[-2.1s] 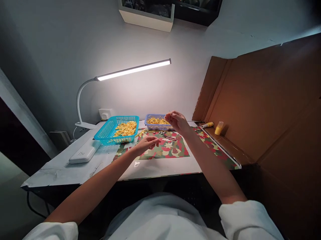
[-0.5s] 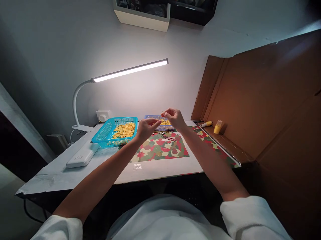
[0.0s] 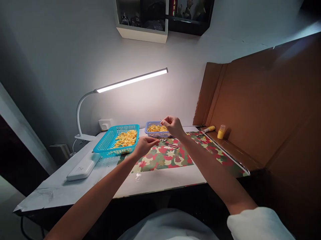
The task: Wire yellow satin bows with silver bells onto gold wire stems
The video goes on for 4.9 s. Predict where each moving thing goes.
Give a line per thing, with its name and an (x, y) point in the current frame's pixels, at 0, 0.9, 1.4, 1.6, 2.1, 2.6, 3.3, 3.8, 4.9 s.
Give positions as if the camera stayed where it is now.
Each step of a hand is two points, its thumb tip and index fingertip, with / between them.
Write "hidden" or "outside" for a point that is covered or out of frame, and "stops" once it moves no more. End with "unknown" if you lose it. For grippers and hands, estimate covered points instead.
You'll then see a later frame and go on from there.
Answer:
thin gold wire stem: (162, 121) (163, 119) (163, 116) (161, 116) (162, 116) (166, 111) (165, 114) (163, 117) (162, 117)
left hand: (159, 140)/(158, 140) (153, 146)/(153, 145) (153, 143)/(154, 141) (153, 134)/(154, 132) (164, 132)/(165, 131) (162, 139)/(163, 137) (160, 133)/(159, 129) (165, 119)/(163, 120) (159, 127)/(160, 127)
right hand: (162, 121)/(163, 124) (161, 117)/(161, 116) (162, 116)/(162, 118) (162, 115)/(161, 118) (162, 115)/(162, 117) (166, 111)/(166, 112) (166, 112)/(167, 113) (162, 115)/(163, 117) (163, 116)/(164, 118)

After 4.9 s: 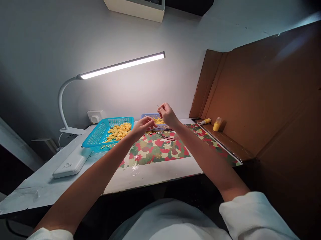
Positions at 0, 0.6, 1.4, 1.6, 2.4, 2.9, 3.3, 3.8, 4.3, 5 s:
thin gold wire stem: (159, 109) (161, 105) (161, 105) (164, 104) (170, 91) (166, 97) (165, 106) (164, 103) stops
left hand: (155, 120)/(156, 120) (153, 149)/(155, 150) (166, 122)/(167, 121) (165, 127)/(166, 126) (161, 148)/(162, 146) (163, 105)/(164, 104) (160, 119)/(161, 117) (160, 122)/(160, 120) (172, 125)/(172, 124) (162, 117)/(165, 118)
right hand: (159, 108)/(160, 110) (162, 106)/(163, 107) (163, 106)/(164, 107) (165, 104)/(166, 104) (171, 92)/(173, 93) (167, 97)/(168, 98) (165, 104)/(167, 105) (165, 101)/(166, 103) stops

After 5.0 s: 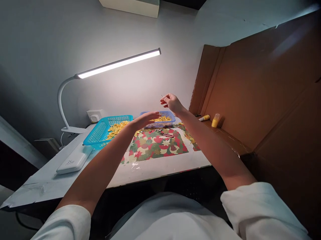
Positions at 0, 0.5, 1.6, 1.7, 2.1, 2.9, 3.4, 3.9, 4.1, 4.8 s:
thin gold wire stem: (162, 99) (172, 123) (149, 140) (148, 140) (150, 142) (155, 143) (151, 145) (151, 149) (155, 150) (154, 149)
left hand: (159, 114)/(163, 115) (150, 139)/(153, 139) (147, 136)/(153, 144) (147, 136)/(155, 145) (153, 142)/(156, 142) (154, 147)/(154, 147) (150, 143)/(145, 150) (154, 150)/(149, 156) (155, 150)/(149, 157) (153, 145)/(154, 149)
right hand: (163, 98)/(163, 100) (169, 120)/(169, 121) (154, 144)/(150, 137) (153, 145)/(149, 138) (152, 142)/(151, 142) (153, 142)/(154, 144) (152, 145)/(154, 148) (151, 150)/(153, 150) (154, 147)/(154, 154) (155, 153)/(157, 157)

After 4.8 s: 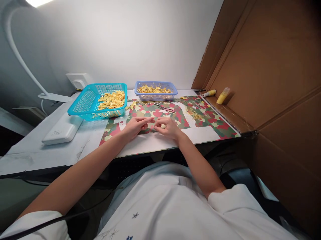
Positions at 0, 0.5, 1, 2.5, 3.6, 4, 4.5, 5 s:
left hand: (153, 119)/(154, 123) (157, 128)/(154, 130) (156, 125)/(153, 129) (154, 120)/(156, 119) stops
right hand: (155, 127)/(157, 131) (155, 124)/(156, 128) (153, 127)/(155, 126) (155, 123)/(156, 126) (157, 124)/(158, 124) (155, 124)/(157, 126) (155, 122)/(154, 124) (154, 121)/(152, 122)

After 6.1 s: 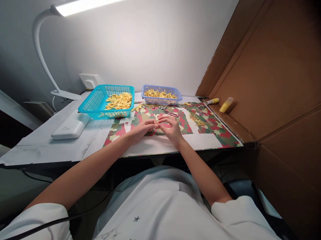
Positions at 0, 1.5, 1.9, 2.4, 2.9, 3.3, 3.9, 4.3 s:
thin gold wire stem: (158, 123) (154, 122) (155, 123) (153, 122) (148, 116) (149, 117) (152, 120) (155, 122)
left hand: (159, 125)/(156, 129) (155, 119)/(156, 117) (156, 121)/(157, 119) (155, 119)/(155, 117) (150, 114)/(149, 111) (151, 114)/(150, 112) unknown
right hand: (158, 125)/(158, 126) (164, 124)/(163, 128) (156, 126)/(156, 128) (157, 126)/(157, 128) (159, 125)/(159, 127) (162, 124)/(161, 125) stops

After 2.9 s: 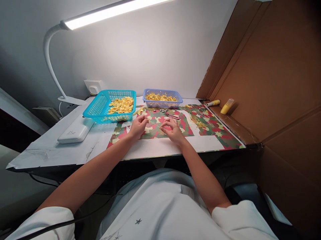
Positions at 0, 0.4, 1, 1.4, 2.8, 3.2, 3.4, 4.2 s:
thin gold wire stem: (149, 119) (150, 120) (154, 123) (156, 125) (171, 125) (191, 118) (195, 117) (198, 118)
red-handled thread snips: (173, 117) (173, 117) (173, 117) (173, 117) (187, 127) (198, 124) (201, 122) (204, 122)
right hand: (160, 128)/(160, 130) (163, 126)/(162, 128) (163, 123)/(161, 127) (163, 125)/(162, 128) (187, 124)/(184, 132) (199, 123)/(196, 130) (201, 120)/(199, 127) (204, 119)/(202, 126)

